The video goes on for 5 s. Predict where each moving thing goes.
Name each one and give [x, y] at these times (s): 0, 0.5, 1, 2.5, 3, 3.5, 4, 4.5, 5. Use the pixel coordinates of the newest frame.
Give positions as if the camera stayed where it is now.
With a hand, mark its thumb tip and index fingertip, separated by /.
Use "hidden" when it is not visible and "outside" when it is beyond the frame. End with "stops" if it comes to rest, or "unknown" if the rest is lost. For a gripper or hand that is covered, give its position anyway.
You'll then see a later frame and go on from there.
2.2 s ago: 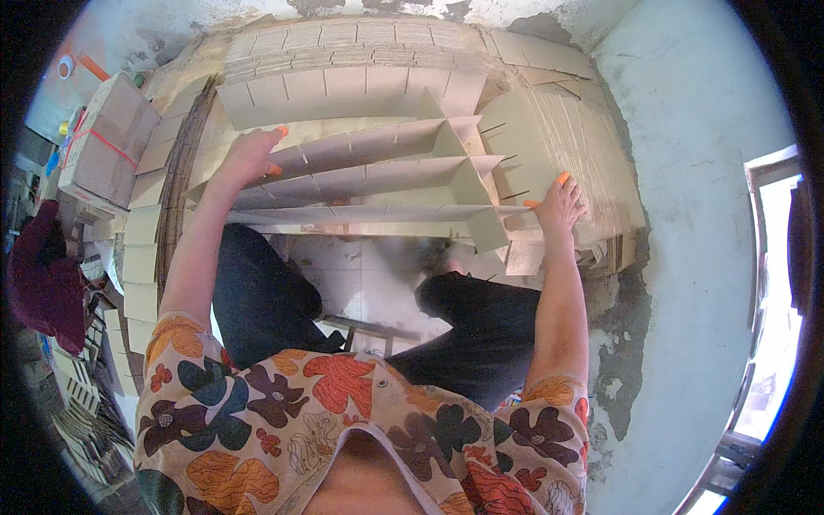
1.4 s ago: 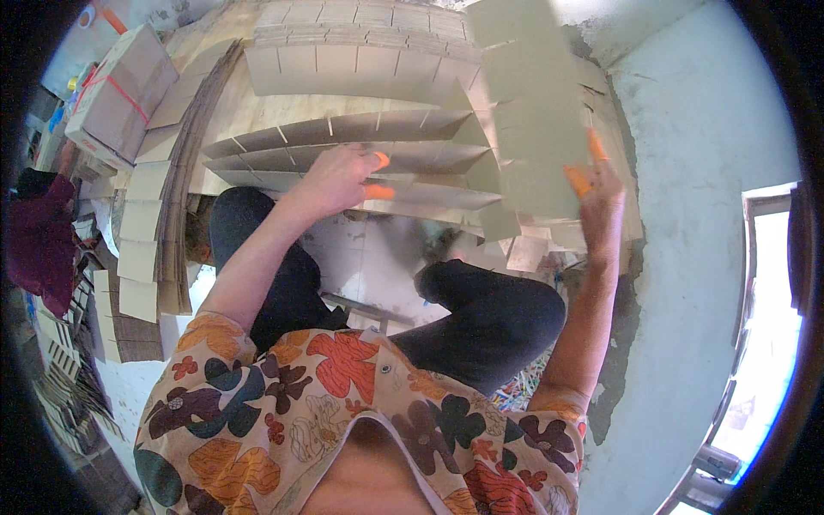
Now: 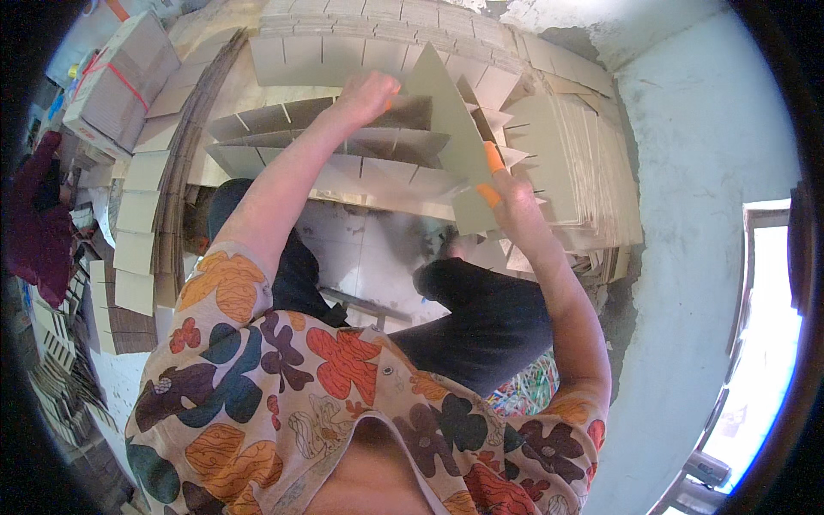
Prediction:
cardboard divider grid: [367, 148] [368, 143] [367, 142] [376, 143] [382, 143] [384, 139] [353, 144] [353, 139] [367, 142]
short slotted cardboard strip: [453, 135] [451, 132] [448, 132] [451, 152] [452, 146] [451, 139] [446, 152] [448, 135] [450, 121]
short slotted cardboard strip: hidden hidden hidden [535, 153] [543, 151] [542, 143] [539, 111] [432, 116] [417, 127]
left hand: [384, 101]/[383, 96] [386, 98]/[384, 95] [386, 98]/[385, 92] [430, 179]/[421, 168] [501, 183]/[511, 141] [497, 202]/[485, 187] [418, 175]/[410, 149] [380, 186]/[371, 177] [384, 179]/[379, 171]
right hand: [491, 193]/[490, 152] [481, 195]/[484, 181] [484, 193]/[481, 169] [490, 199]/[492, 189] [549, 205]/[583, 190] [566, 200]/[583, 191] [565, 180]/[592, 149] [473, 180]/[486, 132] [448, 181]/[450, 168]

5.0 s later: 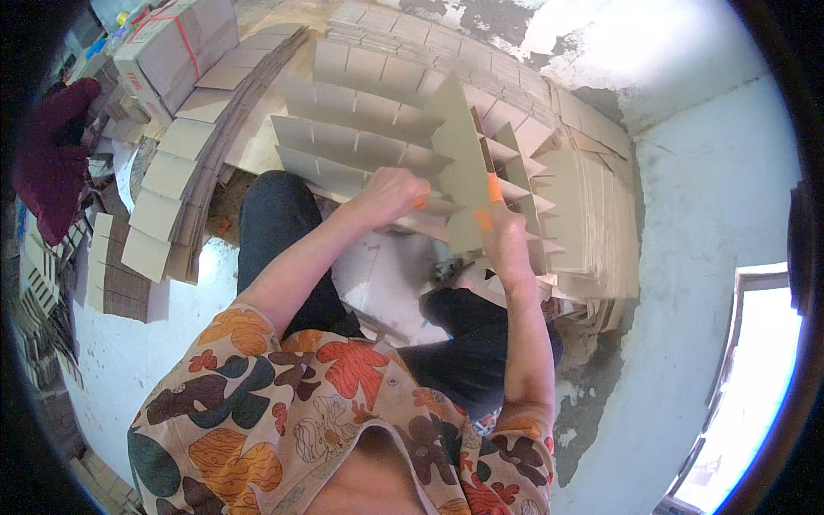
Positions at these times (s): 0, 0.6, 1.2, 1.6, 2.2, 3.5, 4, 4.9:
cardboard divider grid: [412, 165] [417, 165] [417, 172] [425, 174] [444, 174] [410, 163] [415, 165] [425, 172]
short slotted cardboard strip: [489, 161] [486, 167] [486, 177] [485, 184] [495, 186] hidden [490, 174] [492, 184]
short slotted cardboard strip: [461, 161] [452, 154] [449, 164] [444, 175] [457, 175] stops
short slotted cardboard strip: hidden hidden [571, 199] [571, 199] [561, 199] [438, 142] [420, 146] [412, 164]
left hand: [420, 202]/[418, 194] [417, 194]/[410, 192] [426, 123]/[424, 116] [426, 116]/[429, 105] [373, 170]/[372, 155] [380, 184]/[376, 181] [380, 182]/[376, 181] [374, 188]/[376, 161]
right hand: [480, 215]/[484, 203] [470, 219]/[473, 218] [465, 229]/[466, 197] [515, 211]/[515, 200] [571, 247]/[586, 245] [462, 194]/[476, 152] [444, 197]/[445, 175] [571, 246]/[586, 241]

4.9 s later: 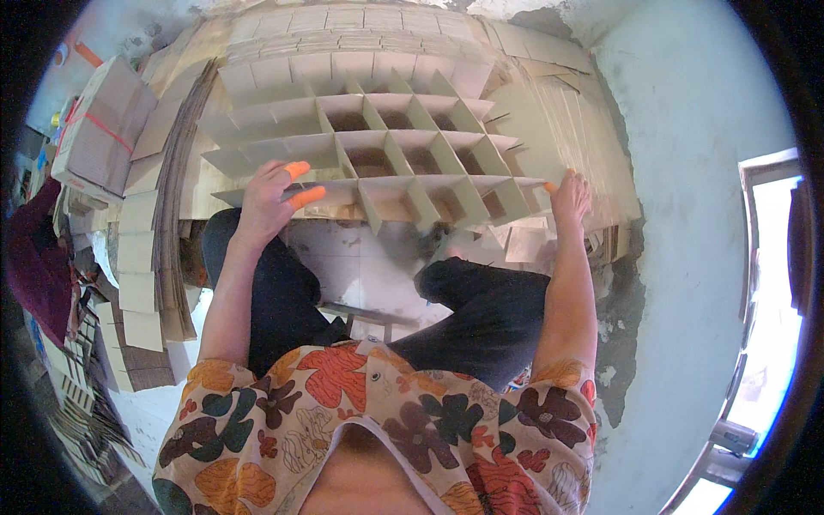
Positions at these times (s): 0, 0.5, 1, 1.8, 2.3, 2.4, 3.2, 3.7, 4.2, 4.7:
cardboard divider grid: [373, 154] [373, 154] [354, 153] [352, 147] [358, 151] [358, 151] [358, 151] [338, 154] [336, 153] [322, 149]
short slotted cardboard strip: [436, 147] [436, 147] [431, 143] [423, 138] [432, 141] [432, 141] [432, 141] [423, 142] [422, 140] [418, 134]
short slotted cardboard strip: [391, 151] [391, 151] [389, 147] [385, 141] [389, 145] [389, 145] [389, 145] [382, 141] [374, 136] [375, 136]
short slotted cardboard strip: [528, 139] [520, 70] [282, 127] [291, 151] [294, 156] [294, 156] [294, 156] hidden hidden hidden
short slotted cardboard strip: hidden hidden hidden [507, 145] [524, 132] [531, 130] [541, 61] [225, 129] [217, 139] [226, 152]
left hand: [314, 194]/[305, 168] [294, 196]/[283, 174] [294, 194]/[290, 184] [295, 183]/[290, 178] [286, 196]/[281, 161] [280, 199]/[271, 165] [250, 196]/[232, 171] [254, 188]/[248, 181] [256, 183]/[250, 177] [259, 182]/[252, 173]
right hand: [553, 182]/[567, 172] [553, 127]/[582, 101] [346, 154]/[346, 132] [324, 189]/[318, 170] [550, 153]/[564, 138] [556, 179]/[572, 165] [571, 125]/[587, 121] [294, 134]/[292, 97] [274, 147]/[278, 132] [277, 170]/[276, 167]

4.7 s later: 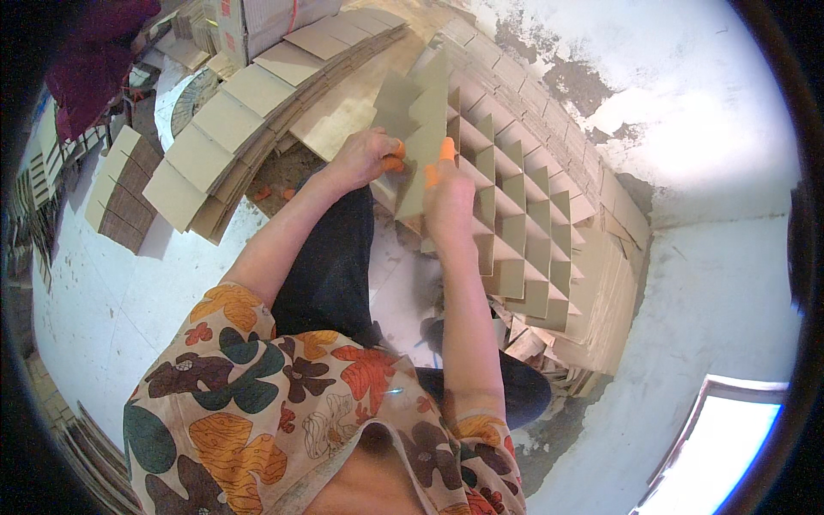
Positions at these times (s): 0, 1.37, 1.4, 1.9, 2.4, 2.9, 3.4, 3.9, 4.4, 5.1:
cardboard divider grid: [479, 193] [485, 194] [484, 195] [470, 200] [278, 73] [309, 66] [345, 79] stops
short slotted cardboard strip: [427, 135] [410, 126] [408, 107] hidden hidden hidden hidden hidden hidden hidden
short slotted cardboard strip: hidden [583, 278] [583, 278] [583, 278] [581, 279] [571, 280] [569, 278] [641, 253] [627, 233] [603, 219]
long slotted cardboard strip: [506, 139] [506, 139] [506, 139] [506, 139] [506, 139] [506, 139] [506, 139] [506, 139] [500, 145] [479, 175]
left hand: [397, 167]/[398, 156] [405, 183]/[449, 140] [408, 177]/[451, 134] [420, 157]/[428, 152] [288, 80]/[296, 60] [270, 105]/[266, 91] [400, 134]/[393, 117] [545, 182]/[557, 162] [554, 172]/[562, 170] [554, 223]/[558, 223]
right hand: [434, 178]/[436, 175] [513, 187]/[540, 185] [505, 190]/[529, 189] [478, 221]/[479, 213] [586, 284]/[594, 275] [580, 315]/[596, 315] [572, 313]/[588, 316] [623, 290]/[646, 289] [606, 268]/[634, 265] [587, 261]/[614, 252]

